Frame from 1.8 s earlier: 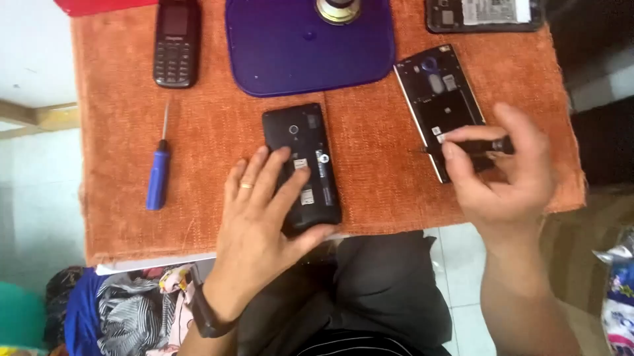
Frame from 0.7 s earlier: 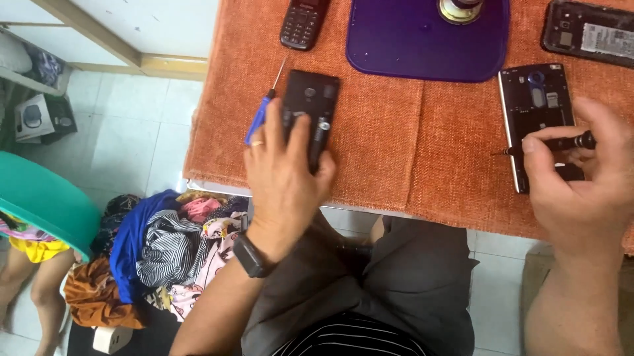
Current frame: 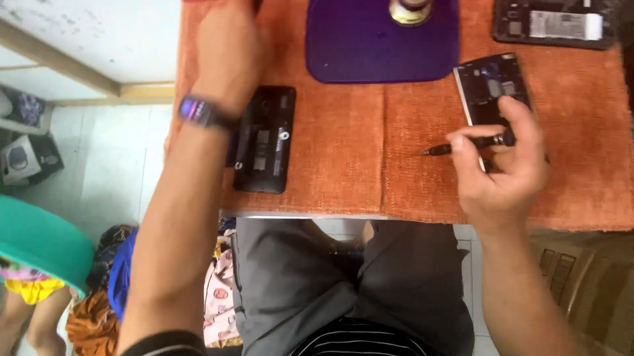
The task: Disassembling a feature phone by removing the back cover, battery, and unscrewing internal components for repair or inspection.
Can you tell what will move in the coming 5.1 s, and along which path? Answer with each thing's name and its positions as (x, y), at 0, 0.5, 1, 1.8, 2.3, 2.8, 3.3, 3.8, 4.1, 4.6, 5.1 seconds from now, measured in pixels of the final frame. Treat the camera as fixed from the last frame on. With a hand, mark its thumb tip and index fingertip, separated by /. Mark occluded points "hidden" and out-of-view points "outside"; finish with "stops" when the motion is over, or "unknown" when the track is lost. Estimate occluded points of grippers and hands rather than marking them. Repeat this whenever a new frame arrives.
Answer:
black Energizer feature phone: (256, 5) (338, 123) (306, 131) (314, 139) (319, 145) (329, 144) (328, 147) (331, 146) (331, 141) stops
black precision screwdriver: (470, 144) (447, 141) (458, 125) (429, 109) stops
left hand: (248, 22)/(257, 19) (322, 141)/(329, 97) (294, 139)/(292, 95) (311, 141)/(299, 100) (318, 138)/(313, 99) (330, 143)/(326, 103) (327, 147)/(325, 106) (330, 147)/(326, 105) (331, 146)/(316, 103) (331, 139)/(315, 101) (334, 139)/(317, 99)
right hand: (463, 135)/(501, 102) (448, 128)/(475, 96) (461, 102)/(478, 70) (330, 196)/(330, 183) (322, 198)/(321, 205) (324, 201)/(329, 209) (325, 199)/(322, 209) (327, 198)/(326, 209) (335, 194)/(341, 208) (338, 191)/(345, 185) (344, 189)/(339, 166)

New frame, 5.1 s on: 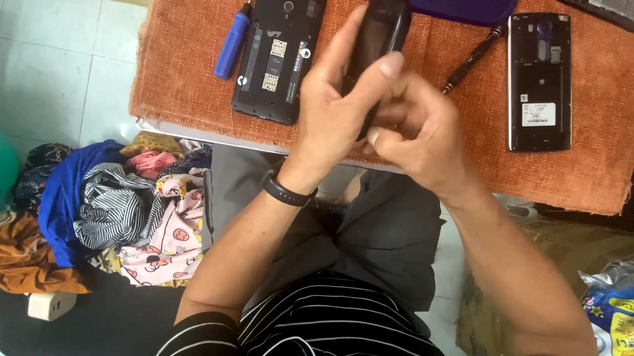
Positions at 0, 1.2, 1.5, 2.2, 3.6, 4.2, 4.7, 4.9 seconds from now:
black Energizer feature phone: (373, 63) (392, 75) (416, 63) (425, 81) (338, 40) (347, 47) stops
black Energizer phone battery: hidden hidden hidden hidden (334, 71) (340, 78) (339, 77) (343, 80)
left hand: (391, 60)/(367, 7) (398, 64)/(415, 42) (412, 91)/(401, 38) (411, 111)/(415, 52) (299, 44)/(347, 27) (308, 49)/(356, 33) (306, 47)/(354, 31) (308, 49)/(355, 25)
right hand: (374, 130)/(376, 100) (388, 117)/(386, 47) (414, 100)/(413, 27) (462, 73)/(441, 27) (427, 33)/outside (461, 103)/(434, 79) (465, 104)/(443, 87) (408, 100)/(398, 81)

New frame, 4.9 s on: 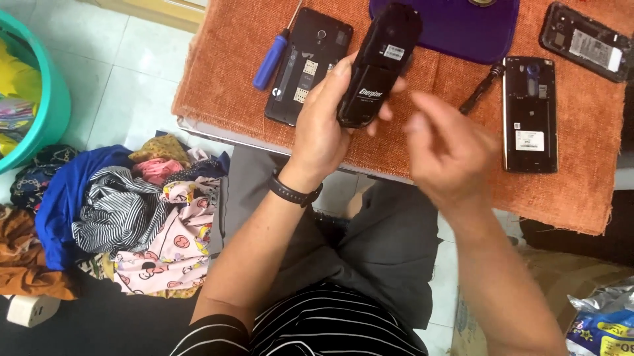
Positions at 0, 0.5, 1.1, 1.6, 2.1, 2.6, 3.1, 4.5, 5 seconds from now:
black Energizer feature phone: (378, 66) (385, 65) (393, 80) (399, 90) (407, 83) (404, 84) (402, 85) (389, 87) (378, 77)
black Energizer phone battery: (371, 94) (375, 92) hidden hidden hidden hidden hidden hidden (363, 112)
left hand: (346, 65)/(382, 50) (358, 65)/(386, 46) (409, 109)/(386, 47) (419, 119)/(377, 52) (399, 120)/(386, 49) (394, 119)/(387, 47) (396, 119)/(382, 46) (407, 108)/(367, 43) (355, 71)/(402, 88)
right hand: (424, 115)/(417, 98) (389, 96)/(392, 70) (397, 101)/(397, 90) (427, 91)/(413, 97) (426, 85)/(422, 110) (420, 83)/(421, 114) (423, 86)/(408, 80) (405, 104)/(409, 80) (395, 108)/(386, 96)

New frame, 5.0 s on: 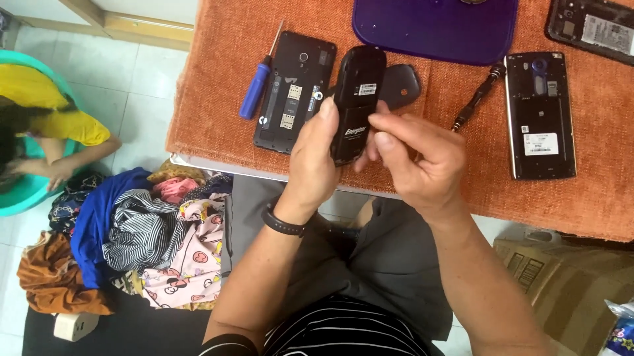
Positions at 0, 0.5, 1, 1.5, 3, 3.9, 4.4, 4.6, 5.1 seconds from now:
black Energizer feature phone: (357, 104) (367, 105) (353, 79) (330, 62) (415, 147) (402, 150) (400, 151) (405, 150) (406, 152)
black precision screwdriver: (477, 97) (477, 97) (477, 97) (477, 97) (553, 105) (543, 148) (521, 142) (502, 134) (498, 122)
black Energizer phone battery: (354, 132) (357, 136) (361, 111) (364, 87) stops
left hand: (330, 103)/(386, 111) (352, 108)/(379, 81) (353, 100)/(340, 58) (356, 79)/(304, 29) (412, 177)/(403, 125) (387, 174)/(404, 125) (390, 177)/(401, 126) (398, 178)/(406, 128) (405, 176)/(408, 124)
right hand: (378, 133)/(368, 122) (375, 128)/(375, 111) (368, 130)/(371, 113) (392, 115)/(395, 90) (550, 90)/(534, 79) (559, 130)/(615, 97) (529, 122)/(553, 94) (489, 110)/(510, 80) (498, 106)/(496, 85)

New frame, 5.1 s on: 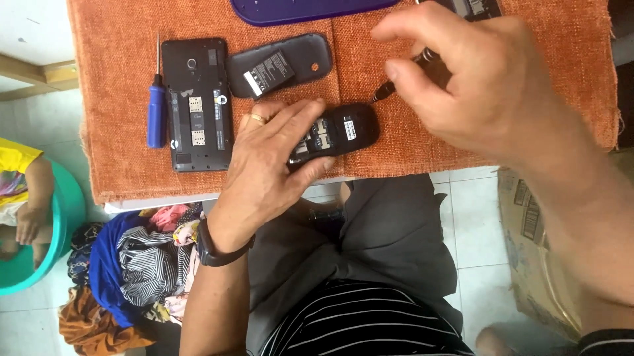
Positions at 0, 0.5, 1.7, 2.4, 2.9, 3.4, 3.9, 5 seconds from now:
black precision screwdriver: (408, 72) (392, 81) (402, 68) (388, 84) (393, 78) (388, 79) (393, 75) (396, 74)
right hand: (398, 55)/(384, 33) (393, 52)/(364, 29) (393, 39)/(386, 24) (400, 67)/(358, 31) (405, 68)/(374, 58) (400, 56)/(409, 73) (385, 57)/(407, 63) (384, 45)/(408, 64)

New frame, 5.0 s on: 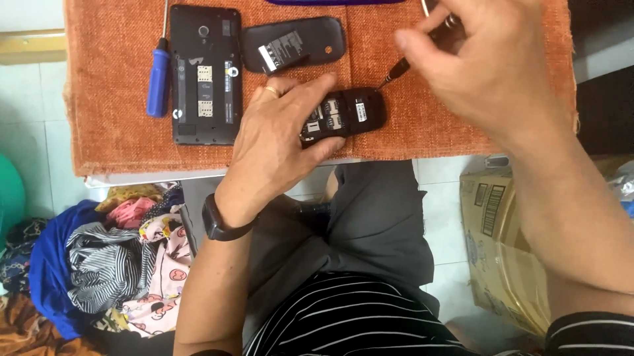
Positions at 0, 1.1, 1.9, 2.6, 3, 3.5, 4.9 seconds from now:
right hand: (404, 28)/(427, 46) (430, 50)/(399, 8) (405, 24)/(436, 51) (419, 52)/outside (409, 27)/(403, 2) (428, 36)/(408, 19) (427, 39)/(413, 18)

